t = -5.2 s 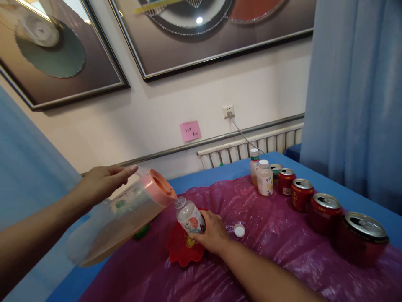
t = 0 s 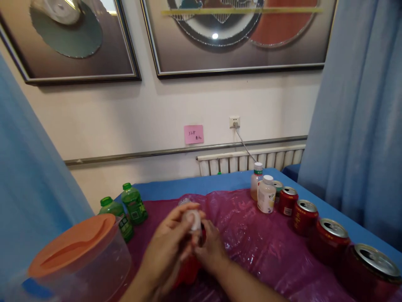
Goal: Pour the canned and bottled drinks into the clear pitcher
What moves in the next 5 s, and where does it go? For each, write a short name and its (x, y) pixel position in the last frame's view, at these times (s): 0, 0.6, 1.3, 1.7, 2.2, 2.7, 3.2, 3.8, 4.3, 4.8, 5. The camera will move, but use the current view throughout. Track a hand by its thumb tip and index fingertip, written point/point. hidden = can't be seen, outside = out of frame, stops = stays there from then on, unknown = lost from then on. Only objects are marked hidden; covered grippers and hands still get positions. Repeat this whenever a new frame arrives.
clear bottle with red fruit label: hidden (186, 226) (185, 232) stops

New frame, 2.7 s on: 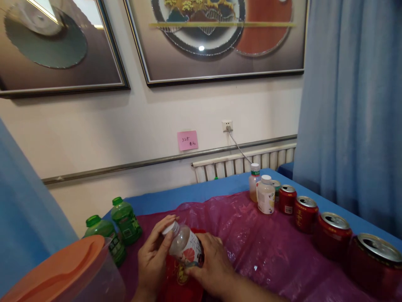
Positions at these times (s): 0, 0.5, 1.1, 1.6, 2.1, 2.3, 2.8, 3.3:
clear bottle with red fruit label: (185, 246) (186, 245) (186, 244) (185, 244) (185, 246) (184, 245) (205, 222) (234, 202)
white bottle cap: (170, 228) (170, 225) (173, 223) (172, 225) (170, 227) (171, 226) (208, 194) (239, 178)
left hand: (172, 232)/(173, 222) (171, 226)/(165, 218) (168, 225)/(167, 216) (170, 227)/(164, 214) (173, 228)/(166, 218) (171, 229)/(168, 216) (175, 234)/(173, 218) (189, 238)/(187, 225)
right hand: (190, 271)/(191, 241) (189, 271)/(191, 241) (189, 272)/(192, 242) (188, 272)/(191, 242) (188, 273)/(191, 243) (189, 273)/(190, 242) (200, 239)/(207, 223) (230, 212)/(236, 205)

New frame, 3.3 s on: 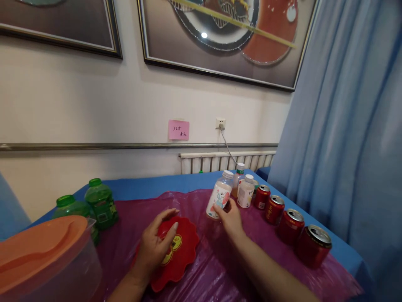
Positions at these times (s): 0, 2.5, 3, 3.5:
clear bottle with red fruit label: (220, 195) (256, 208) stops
white bottle cap: (228, 174) (258, 191) stops
green plastic bottle: (77, 214) (69, 223) (72, 224) (122, 196)
left hand: (177, 224)/(175, 212) (79, 207)/(70, 207) (66, 202)/(50, 209) (103, 181)/(103, 172)

